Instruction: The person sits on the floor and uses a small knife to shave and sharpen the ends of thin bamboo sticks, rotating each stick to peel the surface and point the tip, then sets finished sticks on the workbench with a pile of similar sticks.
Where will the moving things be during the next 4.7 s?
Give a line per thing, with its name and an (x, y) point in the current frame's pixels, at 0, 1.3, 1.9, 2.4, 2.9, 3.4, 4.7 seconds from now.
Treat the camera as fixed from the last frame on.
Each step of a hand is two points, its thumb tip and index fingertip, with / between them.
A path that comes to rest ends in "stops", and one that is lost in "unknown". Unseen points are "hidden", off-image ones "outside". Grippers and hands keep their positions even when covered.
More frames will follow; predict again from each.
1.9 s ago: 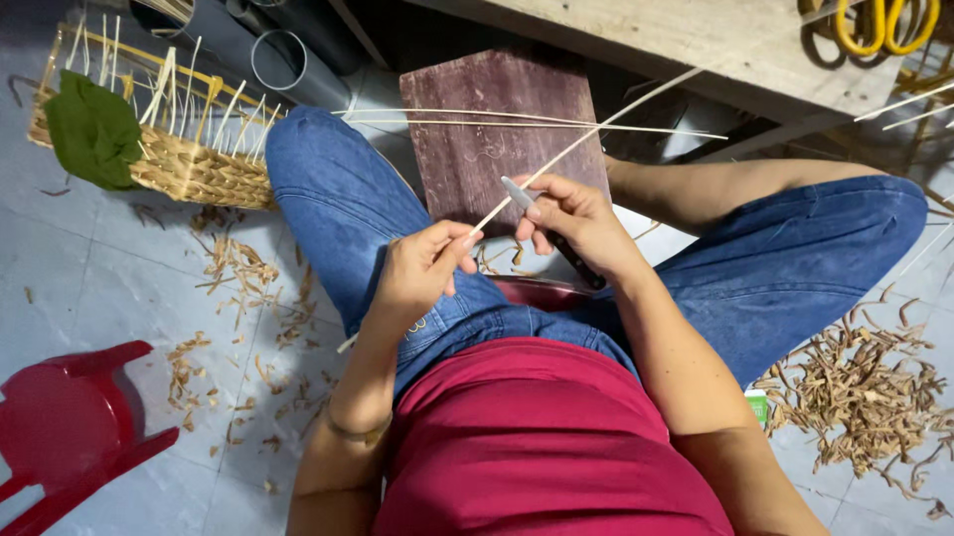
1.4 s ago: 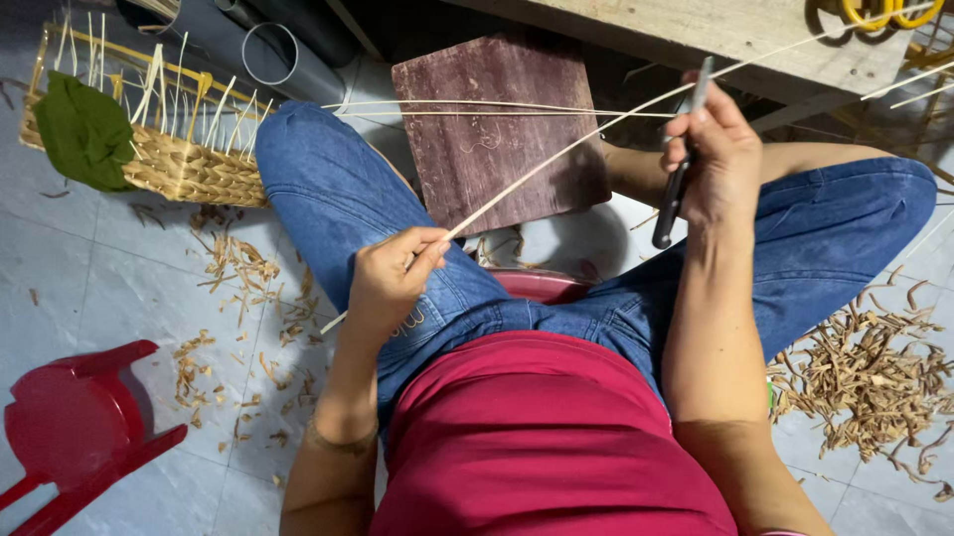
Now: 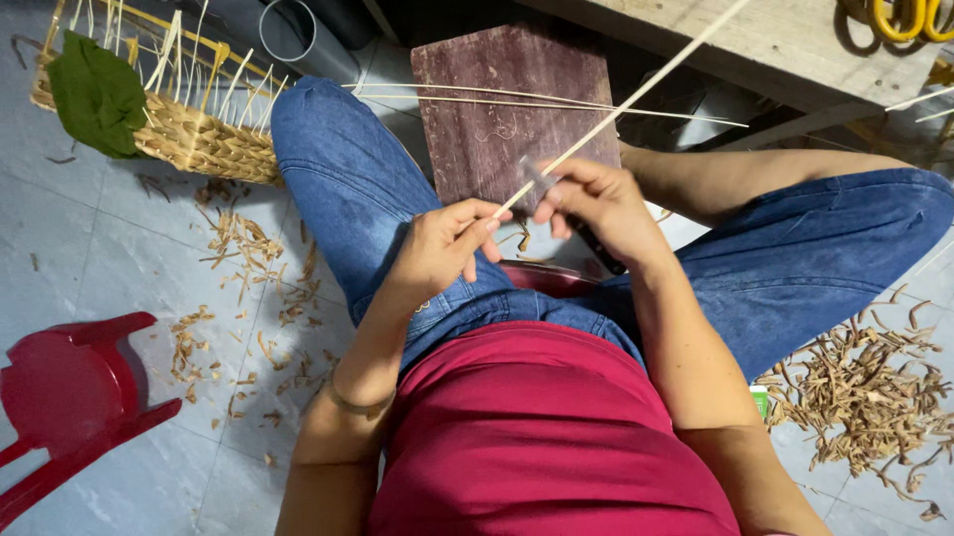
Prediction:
small black-handled knife: (571, 216) (729, 163) (648, 164) (642, 159) (625, 177) (563, 213) (545, 220)
thin bamboo stick: (544, 174) (624, 143) (520, 73) stops
left hand: (490, 225)/(503, 219) (372, 247)/(390, 249) (358, 61)/(349, 21) (489, 187)/(494, 169) (475, 40)/(479, 26) outside outside
right hand: (566, 185)/(548, 159) (754, 112)/(761, 85) (666, 111)/(660, 98) (654, 104)/(643, 89) (627, 123)/(613, 118) (548, 186)/(531, 181) (533, 199)/(519, 191)

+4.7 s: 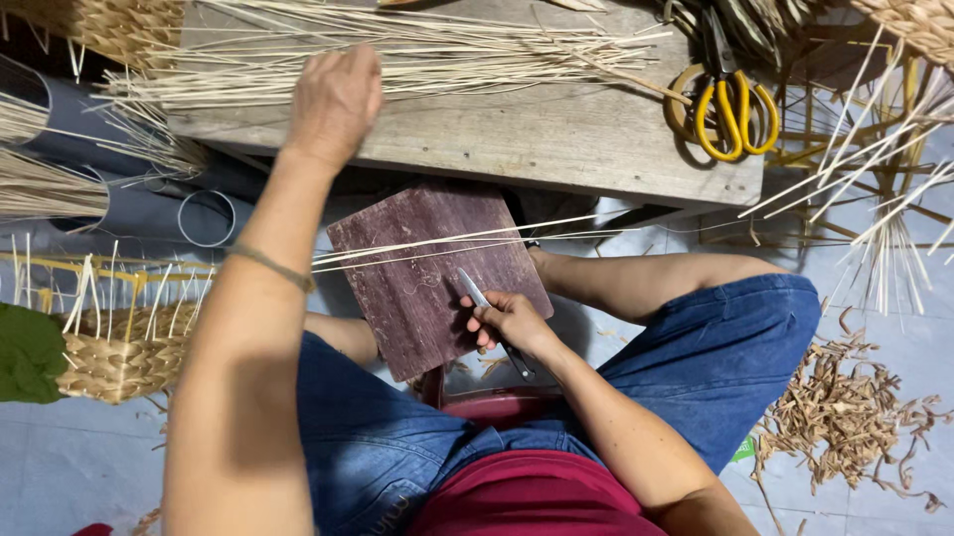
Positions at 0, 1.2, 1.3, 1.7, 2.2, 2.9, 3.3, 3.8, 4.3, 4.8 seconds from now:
small black-handled knife: (495, 325) (666, 85) (672, 83) (706, 45) (634, 118) (510, 243) (537, 273) (606, 268) (651, 281) (533, 332)
thin bamboo stick: hidden (214, 138) (227, 123) (273, 128) (291, 161) (456, 216) (461, 292) (437, 372) (388, 337) (454, 350)
left hand: (377, 65)/(373, 61) (149, 75)/(149, 53) (191, 75)/(198, 62) (246, 82)/(259, 77) (267, 94)/(279, 85) (453, 221)/(458, 220) (436, 319)/(440, 313) (398, 408)/(402, 401) (375, 389)/(382, 379) (421, 399)/(427, 394)
right hand: (477, 308)/(463, 302) (665, 81)/(666, 68) (671, 78)/(670, 71) (693, 59)/(694, 50) outside (496, 223)/(482, 169) (519, 248)/(500, 220) (597, 241)/(582, 210) (650, 250)/(634, 211) (518, 311)/(494, 274)

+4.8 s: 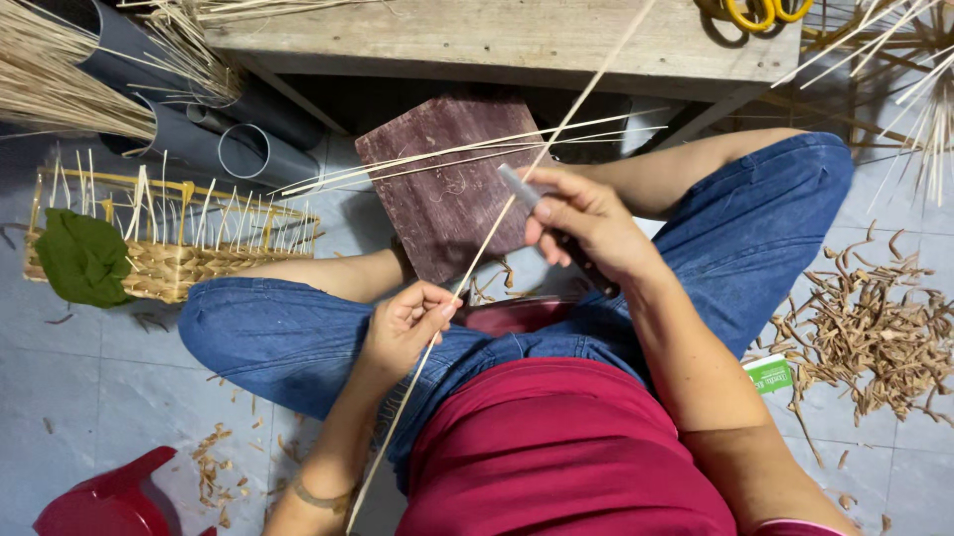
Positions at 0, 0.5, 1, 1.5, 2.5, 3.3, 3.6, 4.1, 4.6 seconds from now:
small black-handled knife: (558, 231) (638, 190) (631, 208) (595, 213) (570, 221) (564, 280) (528, 256) (551, 245) (583, 223)
thin bamboo stick: (480, 256) (471, 294) (452, 255) (491, 261) (494, 254) (299, 167) (471, 230) (523, 217) (510, 236)
left hand: (450, 309)/(455, 306) (433, 336)/(436, 338) (430, 305)/(438, 300) (446, 316)/(452, 316) (457, 307)/(461, 307) (195, 197)/(196, 191) (434, 244)/(437, 233) (458, 263)/(461, 248) (444, 301)/(456, 297)
right hand: (541, 208)/(517, 176) (633, 161)/(620, 129) (626, 178)/(607, 140) (586, 185)/(566, 165) (559, 196)/(537, 178) (583, 265)/(554, 240) (518, 243)/(496, 203) (538, 221)/(510, 204) (572, 198)/(549, 177)

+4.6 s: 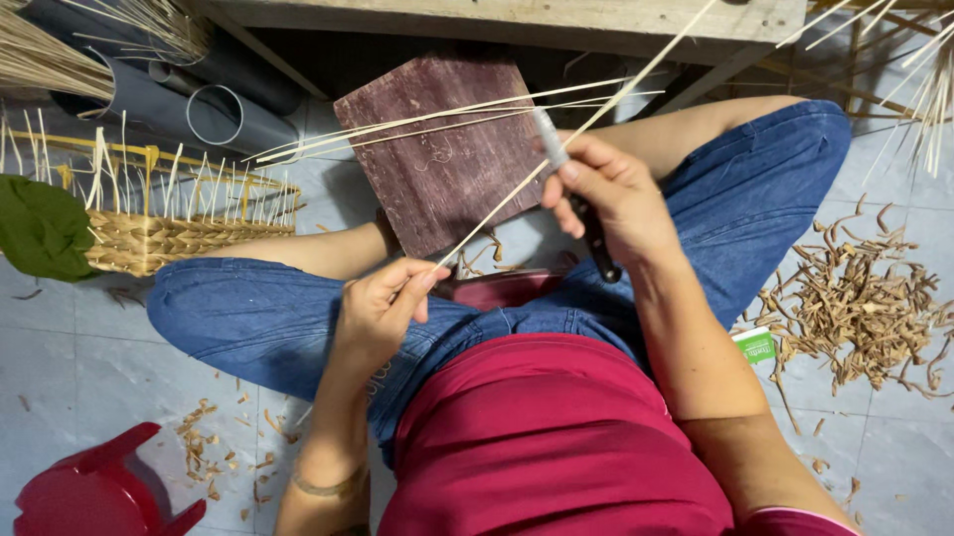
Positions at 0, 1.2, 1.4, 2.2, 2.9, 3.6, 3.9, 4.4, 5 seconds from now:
small black-handled knife: (575, 194) (711, 155) (795, 154) (697, 173) (585, 225) (692, 177) (707, 179) (670, 191) (659, 185)
thin bamboo stick: (499, 207) (492, 208) (480, 205) (492, 231) (507, 230) (494, 259) (503, 254) (475, 281) (477, 277)
left hand: (431, 274)/(443, 271) (453, 255)/(466, 247) (446, 255)/(461, 247) (453, 269)/(464, 260) (462, 278)/(472, 272) (455, 287)/(469, 281) (457, 288)/(469, 283) (471, 291)/(482, 270) (469, 286)/(484, 278)
right hand: (564, 166)/(540, 143) (713, 124)/(729, 73) (787, 127)/(847, 58) (697, 146)/(703, 96) (576, 208)/(556, 170) (695, 144)/(682, 116) (711, 145)/(696, 120) (674, 160)/(656, 133) (652, 162)/(668, 103)

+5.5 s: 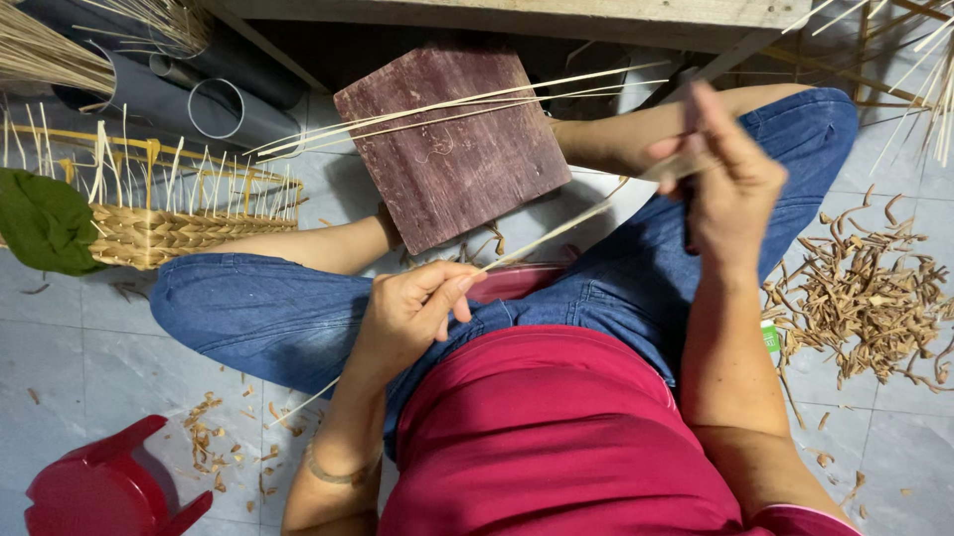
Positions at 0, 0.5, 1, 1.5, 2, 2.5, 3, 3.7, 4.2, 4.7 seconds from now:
small black-handled knife: (693, 171) (785, 191) (572, 225) (592, 214) (755, 147) (557, 237) (603, 202) (548, 251) (654, 176) (544, 249)
thin bamboo stick: (484, 270) (476, 245) (489, 237) (502, 236) (490, 233) (512, 226) (525, 215) (492, 224) (488, 226) (520, 211)
left hand: (462, 280)/(476, 274) (460, 261)/(479, 253) (472, 262)/(483, 247) (469, 276)/(485, 274) (450, 276)/(468, 277) (489, 267)/(505, 250) (477, 270)/(494, 264) (480, 252)/(493, 236) (474, 255)/(489, 241) (482, 260)/(492, 245)
right hand: (700, 137)/(707, 94) (833, 153)/(840, 117) (558, 209)/(537, 180) (586, 190)/(569, 169) (763, 110)/(780, 75) (552, 221)/(528, 198) (597, 178)/(582, 161) (536, 250)/(524, 197) (642, 159)/(647, 104) (533, 241)/(509, 215)

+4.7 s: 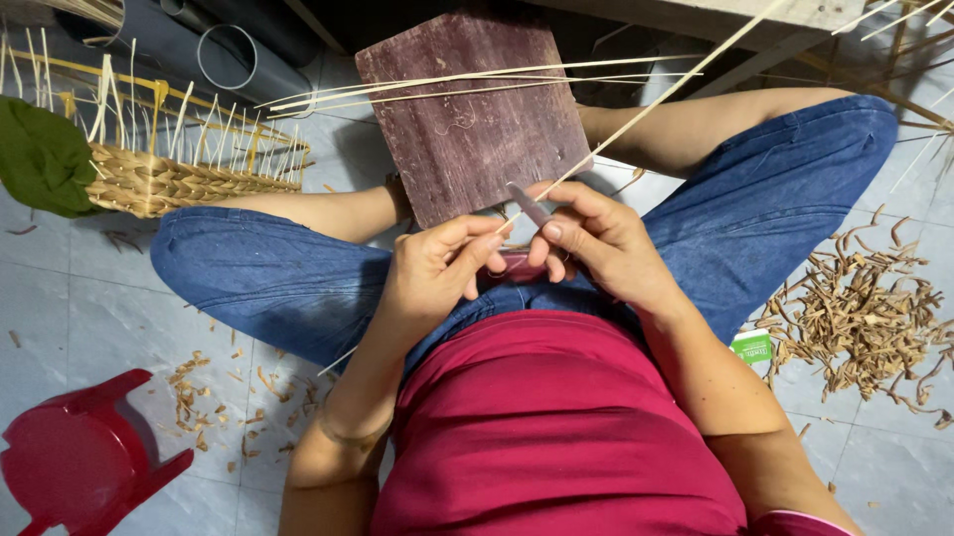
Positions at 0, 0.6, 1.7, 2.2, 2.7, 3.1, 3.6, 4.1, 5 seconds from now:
small black-handled knife: (559, 235) (664, 192) (567, 262) (568, 254) (568, 242) (522, 214) (525, 261) (538, 243) hidden
thin bamboo stick: (544, 194) (541, 184) (450, 68) (467, 77) stops
left hand: (495, 241)/(507, 226) (481, 240)/(494, 236) (426, 82)/(432, 75) (423, 90)/(436, 83) (444, 81)/(445, 59) outside outside outside outside
right hand: (549, 227)/(527, 198) (663, 169)/(651, 132) (545, 241)/(535, 247) (547, 240)/(541, 247) (552, 235)/(539, 226) (493, 213)/(482, 216) (473, 240)/(480, 245) (500, 220)/(501, 226) (459, 210)/(466, 190)

